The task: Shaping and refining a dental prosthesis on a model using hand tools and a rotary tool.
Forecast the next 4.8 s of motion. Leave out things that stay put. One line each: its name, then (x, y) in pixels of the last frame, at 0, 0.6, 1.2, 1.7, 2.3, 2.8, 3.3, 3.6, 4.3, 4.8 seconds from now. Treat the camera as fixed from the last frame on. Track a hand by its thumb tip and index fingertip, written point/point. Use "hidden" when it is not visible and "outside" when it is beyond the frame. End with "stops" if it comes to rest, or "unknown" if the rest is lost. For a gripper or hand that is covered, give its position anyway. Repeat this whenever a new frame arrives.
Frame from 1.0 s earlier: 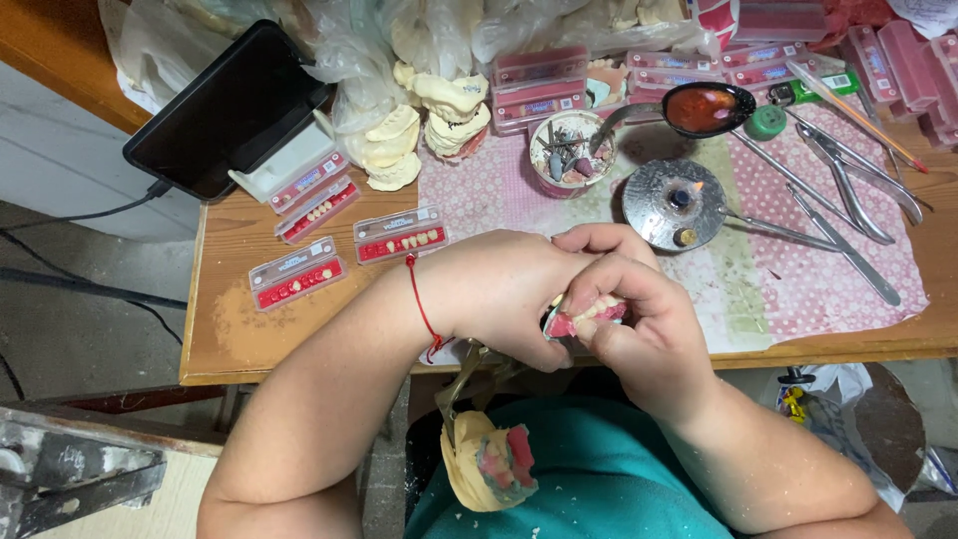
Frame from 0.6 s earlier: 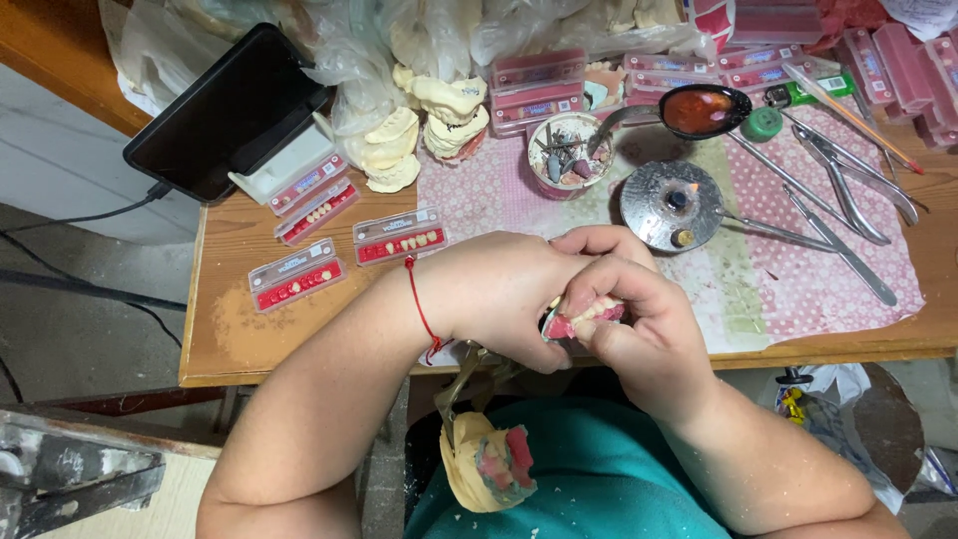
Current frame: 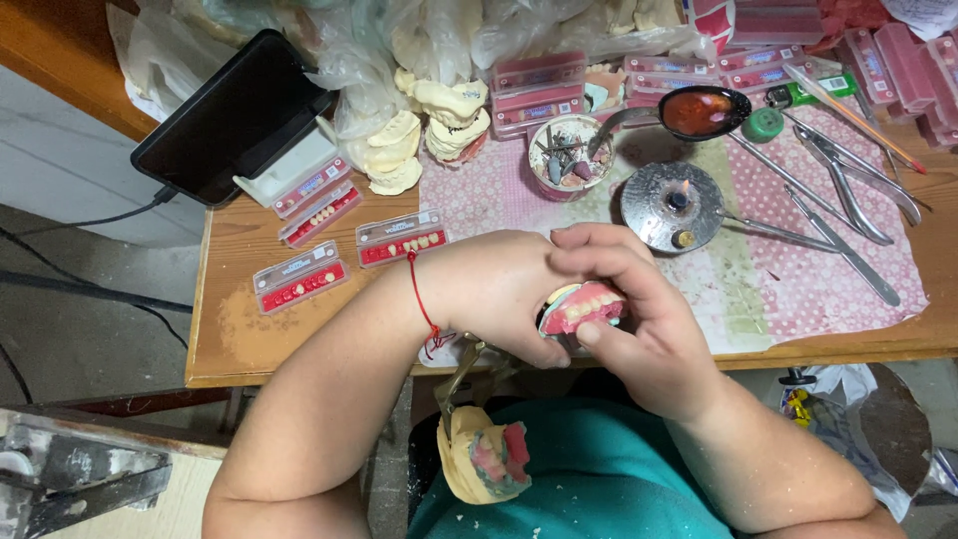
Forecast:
dental articulator with denture models: (576, 313) (567, 250) (567, 227) (612, 349) (618, 371) (546, 252) (564, 260) (569, 260) (563, 259) (557, 255)
left hand: (562, 354)/(582, 315) (583, 294)/(609, 199) (591, 261)/(595, 156) (569, 259)/(695, 270) (617, 297)/(706, 294) (562, 268)/(572, 174) (558, 276)/(574, 184) (553, 281)/(578, 184) (557, 279)/(576, 186) (562, 285)/(576, 189)
right hand: (580, 325)/(559, 263) (630, 324)/(654, 262) (543, 387)/(686, 259) (607, 442)/(638, 240) (626, 458)/(610, 274) (643, 484)/(595, 269) (569, 280)/(573, 281) (570, 279)/(574, 284) (585, 282)/(576, 282) (574, 276)/(567, 265)

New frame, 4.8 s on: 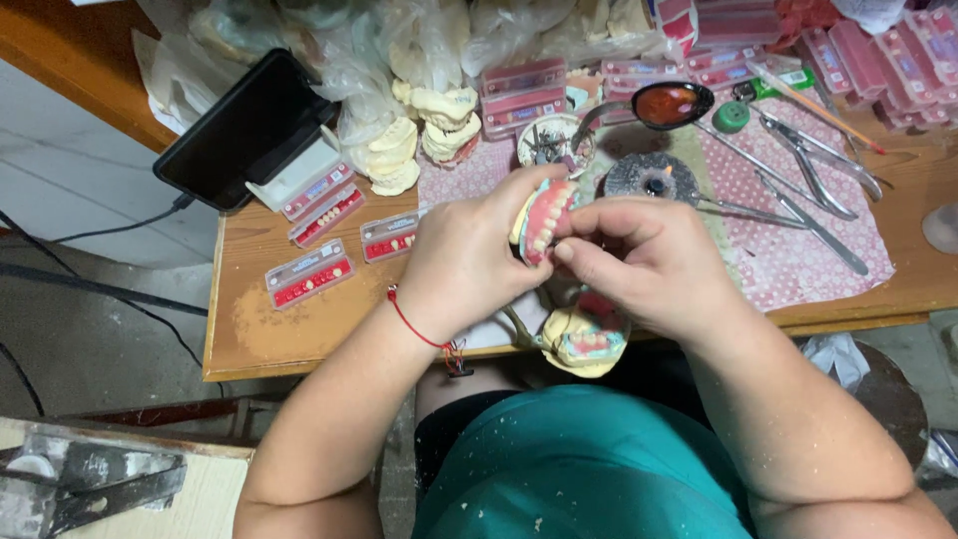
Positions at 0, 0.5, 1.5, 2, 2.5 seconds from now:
dental articulator with denture models: (545, 231) (545, 231) (539, 228) (536, 224) (528, 218)
left hand: (551, 260)/(559, 170) (543, 262)/(561, 173) (545, 253)/(560, 170) (550, 249)/(557, 169) (542, 241)/(547, 169)
right hand: (561, 248)/(554, 240) (560, 258)/(551, 246) (558, 244)/(554, 241) (594, 242)/(593, 243) (739, 64)/(720, 65)

